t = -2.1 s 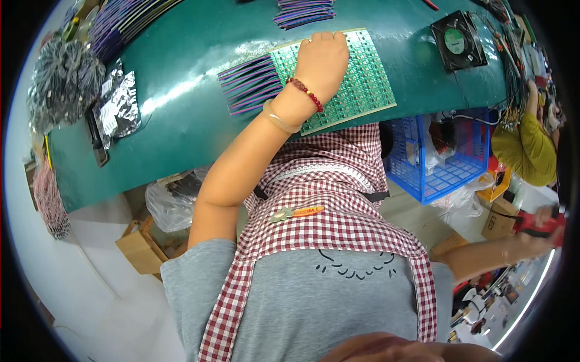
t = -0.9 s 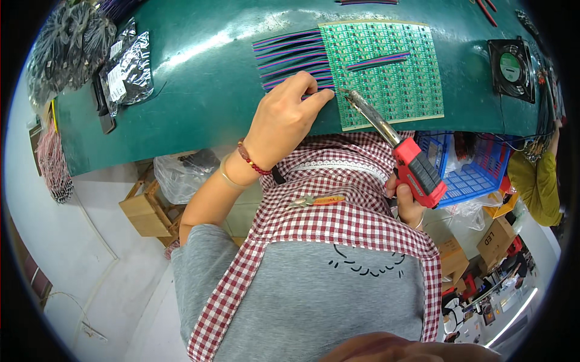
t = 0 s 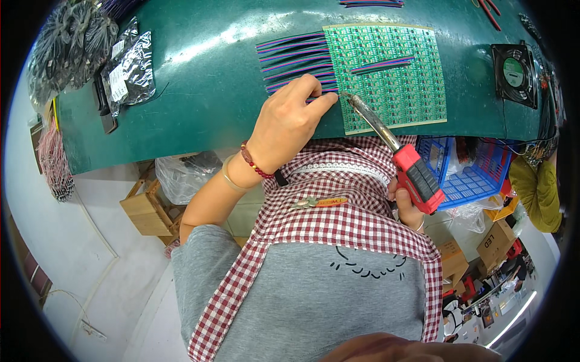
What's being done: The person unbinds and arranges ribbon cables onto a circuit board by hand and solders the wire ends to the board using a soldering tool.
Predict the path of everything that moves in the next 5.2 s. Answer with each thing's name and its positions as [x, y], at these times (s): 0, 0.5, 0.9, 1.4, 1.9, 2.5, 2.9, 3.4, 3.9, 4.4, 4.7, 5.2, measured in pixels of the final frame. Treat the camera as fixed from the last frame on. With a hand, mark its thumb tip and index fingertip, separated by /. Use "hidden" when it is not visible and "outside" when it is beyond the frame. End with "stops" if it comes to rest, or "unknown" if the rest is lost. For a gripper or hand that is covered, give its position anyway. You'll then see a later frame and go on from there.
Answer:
red and black soldering gun: [409, 162] [412, 163] [407, 162] [410, 165] [412, 164] [410, 165] [405, 162] [413, 162] [452, 161] [475, 164] [471, 165] [433, 158]
short multicolored ribbon cable: [311, 97] [312, 97] [312, 97] [312, 97] [311, 97] [312, 98] [311, 98] [311, 97] [312, 86] [278, 95] stops
short multicolored ribbon cable: hidden hidden hidden hidden hidden hidden hidden hidden hidden hidden [379, 62] [326, 95]
right hand: [389, 189]/[390, 181] [394, 191]/[393, 179] [389, 190]/[390, 183] [392, 192]/[391, 184] [392, 193]/[392, 185] [393, 192]/[391, 185] [389, 190]/[390, 182] [395, 191]/[392, 182] [440, 186]/[434, 154] [467, 184]/[458, 154] [460, 186]/[451, 151] [424, 192]/[412, 158]

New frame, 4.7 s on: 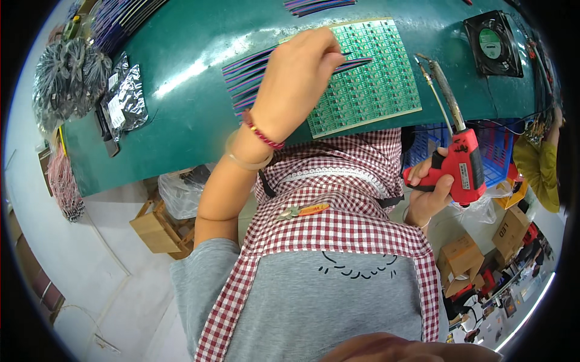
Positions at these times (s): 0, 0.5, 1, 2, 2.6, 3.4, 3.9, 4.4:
red and black soldering gun: [462, 154] [421, 153] [396, 159] [393, 162] [397, 165] [393, 164] [391, 163] [401, 166]
short multicolored ribbon cable: [344, 63] [299, 105] [285, 115] stops
left hand: [337, 57]/[328, 52] [295, 110]/[296, 105] [297, 121]/[304, 113] [298, 120]/[303, 113] [297, 119]/[302, 112] [294, 121]/[299, 114] [295, 121]/[299, 115] [297, 117]/[301, 112]
right hand: [452, 179]/[440, 143] [413, 190]/[401, 156] [385, 191]/[379, 180] [378, 192]/[381, 184] [382, 195]/[382, 188] [379, 194]/[380, 185] [380, 194]/[381, 185] [386, 198]/[385, 189]

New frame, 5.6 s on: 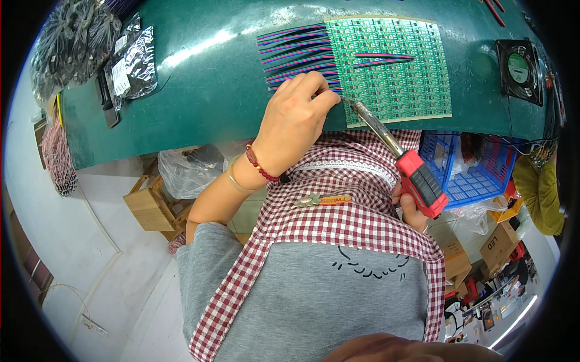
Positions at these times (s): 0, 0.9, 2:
red and black soldering gun: [411, 167] [417, 168] [480, 172]
short multicolored ribbon cable: [315, 95] [316, 97] [280, 108]
left hand: [326, 103]/[333, 98] [329, 105]/[331, 101] [393, 59]/[394, 53]
right hand: [394, 194]/[395, 185] [399, 197]/[398, 189] [471, 196]/[462, 161]

